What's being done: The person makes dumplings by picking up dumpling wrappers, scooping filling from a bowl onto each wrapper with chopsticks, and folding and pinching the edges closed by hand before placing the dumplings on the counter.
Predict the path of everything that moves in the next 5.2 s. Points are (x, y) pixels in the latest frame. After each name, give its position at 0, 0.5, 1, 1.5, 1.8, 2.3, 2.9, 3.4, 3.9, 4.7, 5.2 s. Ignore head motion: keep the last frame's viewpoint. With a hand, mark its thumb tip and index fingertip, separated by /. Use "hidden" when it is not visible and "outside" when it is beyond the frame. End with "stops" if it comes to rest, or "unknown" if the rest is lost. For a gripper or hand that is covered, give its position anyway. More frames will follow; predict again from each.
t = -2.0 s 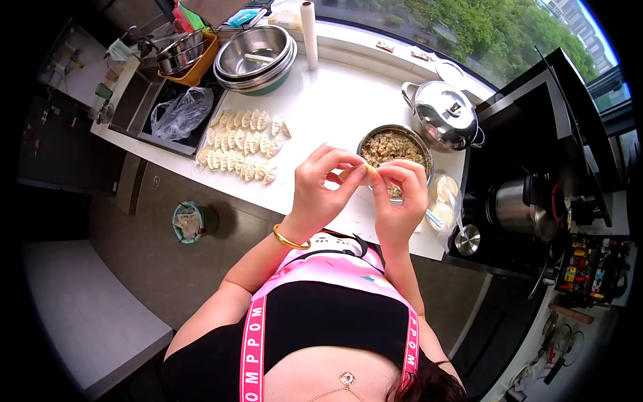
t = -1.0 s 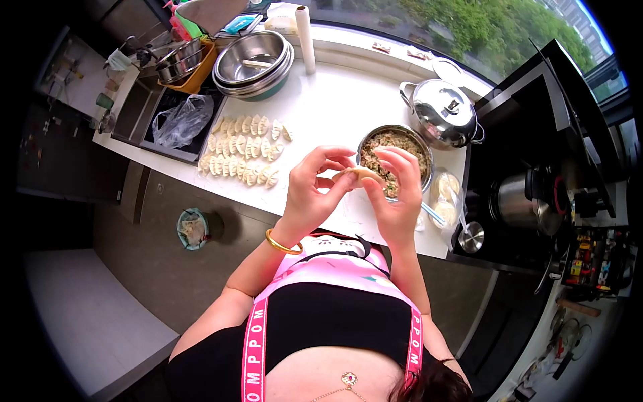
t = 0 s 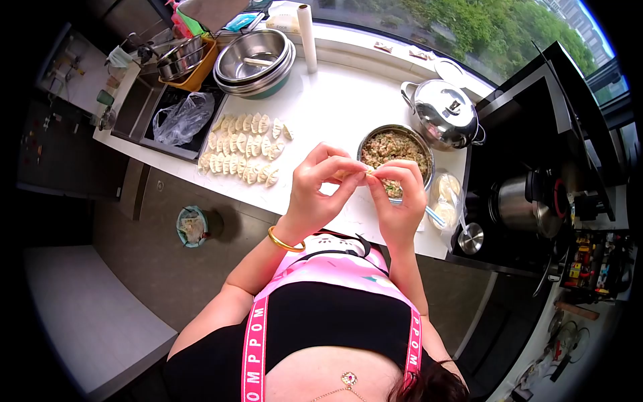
pleated dumpling: (366, 173) (353, 176) (353, 177) (358, 171) (361, 172) (354, 177) (352, 179) (349, 182) (344, 183) (333, 192) (315, 197)
left hand: (361, 174)/(361, 168) (358, 176)/(352, 158) (359, 178)/(356, 158) (354, 167)/(356, 151) (359, 169)/(360, 162) (361, 179)/(360, 168) (352, 183)/(349, 155) (354, 197)/(351, 165) (349, 193)/(342, 145) (337, 202)/(327, 149) (329, 207)/(320, 159)

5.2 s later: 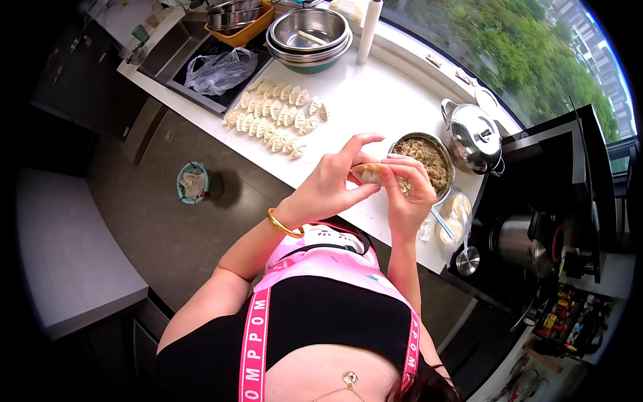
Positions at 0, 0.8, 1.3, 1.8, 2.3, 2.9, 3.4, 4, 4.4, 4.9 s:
pleated dumpling: (370, 173) (329, 141) (325, 124) stops
round dumpling wrapper: hidden hidden hidden hidden (451, 230) (452, 234) (485, 230) (410, 177) (404, 170) (391, 171)
left hand: (378, 186)/(383, 138) (333, 145)/(328, 138) (327, 132)/(327, 120) (361, 158)/(359, 140) (371, 169)/(371, 152) (373, 176)/(375, 159) (428, 179)/(433, 182) (380, 134)/(424, 161) (376, 125)/(421, 151) (365, 128)/(406, 155)
right hand: (382, 169)/(384, 167) (386, 191)/(385, 187) (402, 201)/(402, 198) (461, 253)/(462, 252) (457, 233)/(465, 229) (463, 237)/(464, 239) (500, 237)/(501, 234) (411, 204)/(412, 196) (409, 194)/(410, 186) (439, 165)/(443, 160)

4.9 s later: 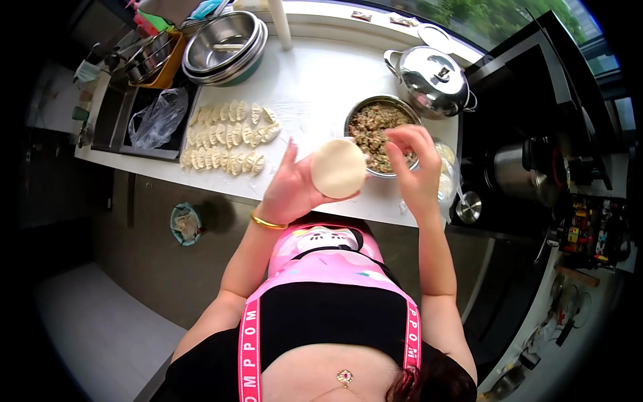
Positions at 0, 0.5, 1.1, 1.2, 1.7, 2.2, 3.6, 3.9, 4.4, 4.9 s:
round dumpling wrapper: (339, 168) (310, 157) (303, 164) (303, 164) (305, 161) (352, 152) hidden (369, 157) stops
pair of light blue chopsticks: (418, 179) (419, 179) (421, 172) (420, 172) (415, 175) (453, 169) (456, 151) (457, 158) (445, 156) (439, 159)
left hand: (291, 136)/(349, 145) (266, 132)/(322, 131) (260, 140)/(312, 137) (260, 142)/(311, 139) (266, 138)/(317, 137) (315, 116)/(366, 131) unknown
right hand: (387, 145)/(390, 138) (420, 170)/(418, 168) (428, 160)/(419, 166) (428, 162)/(418, 167) (432, 169)/(421, 171) (485, 163)/(467, 168) (482, 123)/(474, 137) (499, 131)/(486, 150) (491, 134)/(476, 149) (486, 144)/(469, 155)

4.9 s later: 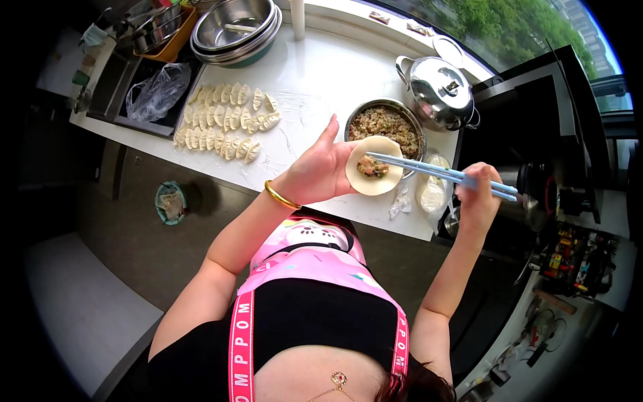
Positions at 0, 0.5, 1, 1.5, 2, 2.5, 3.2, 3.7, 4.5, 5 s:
round dumpling wrapper: (375, 166) (323, 151) (335, 152) (348, 153) (354, 159) (353, 159) (353, 161) hidden hidden (357, 167)
pair of light blue chopsticks: (442, 174) (430, 180) (415, 180) (441, 186) (434, 181) (430, 185) (446, 185) (430, 185) (447, 191) (425, 189)
left hand: (334, 112)/(391, 145) (280, 114)/(333, 132) unknown
right hand: (490, 166)/(471, 174) (443, 171)/(434, 176) (432, 176)/(421, 177) (482, 190)/(461, 191) (489, 186)/(464, 187) (482, 186)/(459, 190) (480, 190)/(462, 191) (438, 175)/(431, 179) (483, 206)/(466, 204) (477, 191)/(451, 195)

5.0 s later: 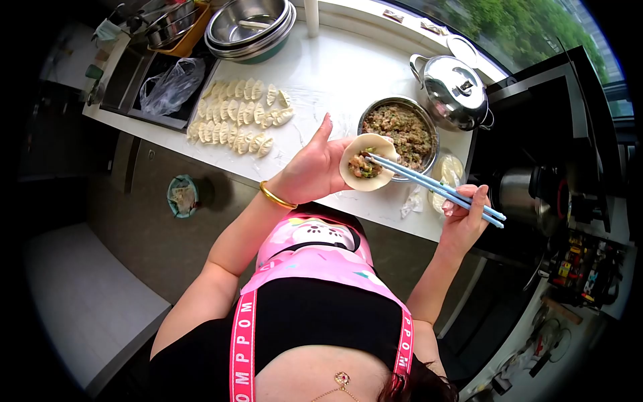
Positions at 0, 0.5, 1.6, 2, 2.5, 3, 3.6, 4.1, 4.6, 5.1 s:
round dumpling wrapper: (368, 162) (369, 164) (371, 161) (370, 160) (377, 159) (375, 157) (374, 155) (385, 161) (384, 162) (384, 170)
pair of light blue chopsticks: (436, 187) (436, 187) (430, 198) (434, 195) (429, 198) (441, 200) (436, 183) (460, 189) stops
right hand: (488, 190)/(462, 193) (490, 184)/(464, 190) (479, 183)/(459, 195) (483, 182)/(464, 192) (472, 188)/(458, 194) (479, 195)/(468, 199) (430, 175)/(428, 177) (383, 195)/(389, 190) (386, 178)/(398, 178) (390, 171)/(402, 171)

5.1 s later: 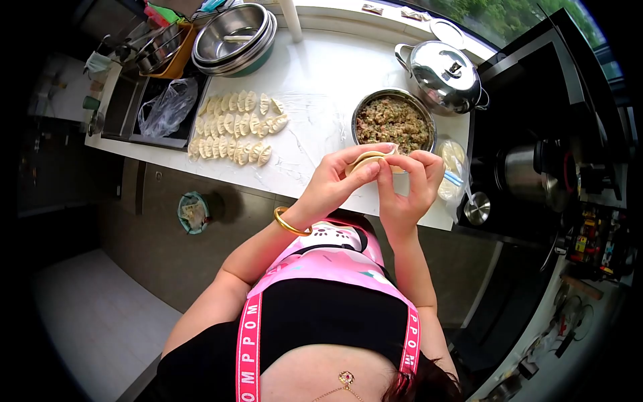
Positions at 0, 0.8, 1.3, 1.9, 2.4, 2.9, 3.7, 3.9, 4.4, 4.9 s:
round dumpling wrapper: (373, 162) (376, 162) (374, 162) (371, 160) (368, 157) (367, 153) (385, 161) (382, 160) (383, 159) (388, 154)
left hand: (378, 168)/(389, 145) (367, 161)/(381, 150) (362, 159)/(362, 151) (361, 158)/(360, 153) (367, 157)/(362, 149) (376, 152)/(372, 138) (366, 160)/(369, 148) (368, 161)/(371, 147) (372, 152)/(370, 147) (359, 158)/(361, 141)
right hand: (379, 162)/(390, 160) (372, 169)/(386, 148) (366, 168)/(380, 154) (370, 161)/(376, 156) (374, 155)/(379, 150) (385, 153)/(386, 151) (390, 159)/(395, 149) (381, 160)/(389, 150) (377, 158)/(385, 150) (402, 151)/(403, 147)

